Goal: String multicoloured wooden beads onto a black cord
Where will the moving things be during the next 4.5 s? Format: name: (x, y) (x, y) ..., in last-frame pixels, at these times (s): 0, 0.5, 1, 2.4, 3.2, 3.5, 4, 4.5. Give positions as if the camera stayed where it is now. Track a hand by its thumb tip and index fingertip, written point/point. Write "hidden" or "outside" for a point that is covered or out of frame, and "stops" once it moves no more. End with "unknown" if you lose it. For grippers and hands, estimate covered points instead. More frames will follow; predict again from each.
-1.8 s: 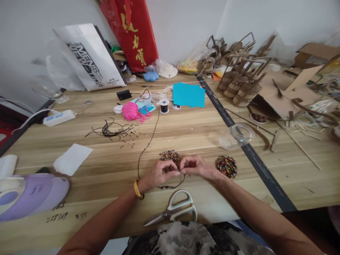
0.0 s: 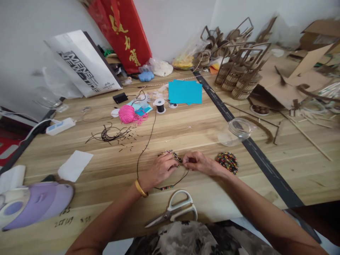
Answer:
left hand: (176, 167)/(177, 168) (181, 167)/(181, 168) (179, 167)/(178, 169) (166, 157)/(169, 156) (167, 159)/(169, 148) (166, 157)/(169, 151) (166, 156)/(168, 157) (163, 156)/(166, 158)
right hand: (185, 166)/(186, 168) (186, 165)/(187, 167) (185, 162)/(187, 166) (172, 163)/(169, 165) (170, 162)/(166, 163) (172, 159)/(169, 160) (172, 157)/(170, 158) (172, 159)/(169, 161)

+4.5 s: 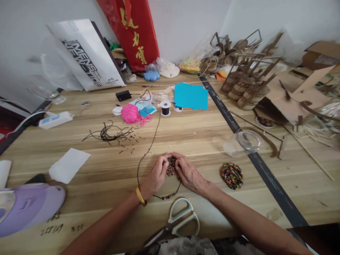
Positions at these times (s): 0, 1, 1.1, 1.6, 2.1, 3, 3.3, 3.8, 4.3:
left hand: (168, 163)/(170, 165) (166, 164)/(168, 167) (165, 162)/(167, 165) (165, 160)/(167, 163) (164, 158)/(166, 161) (172, 164)/(173, 167) (165, 160)/(168, 164) (165, 164)/(168, 169) (174, 171)/(171, 172)
right hand: (177, 167)/(174, 168) (176, 169)/(173, 171) (176, 168)/(172, 170) (176, 168)/(174, 170) (178, 164)/(177, 166) (180, 160)/(179, 163) (181, 160)/(181, 164) (181, 181)/(182, 185) (179, 177)/(178, 178)

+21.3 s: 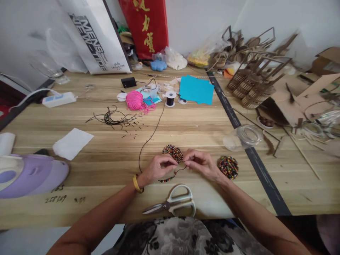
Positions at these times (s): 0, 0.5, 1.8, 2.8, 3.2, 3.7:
left hand: (177, 167)/(178, 167) (176, 164)/(177, 165) (179, 163)/(178, 166) (169, 161)/(169, 163) (164, 161)/(162, 162) (166, 161)/(164, 161)
right hand: (186, 163)/(185, 164) (189, 173)/(187, 169) (182, 165)/(182, 166) (187, 163)/(186, 165) (188, 165)/(186, 167) (184, 165)/(185, 167)

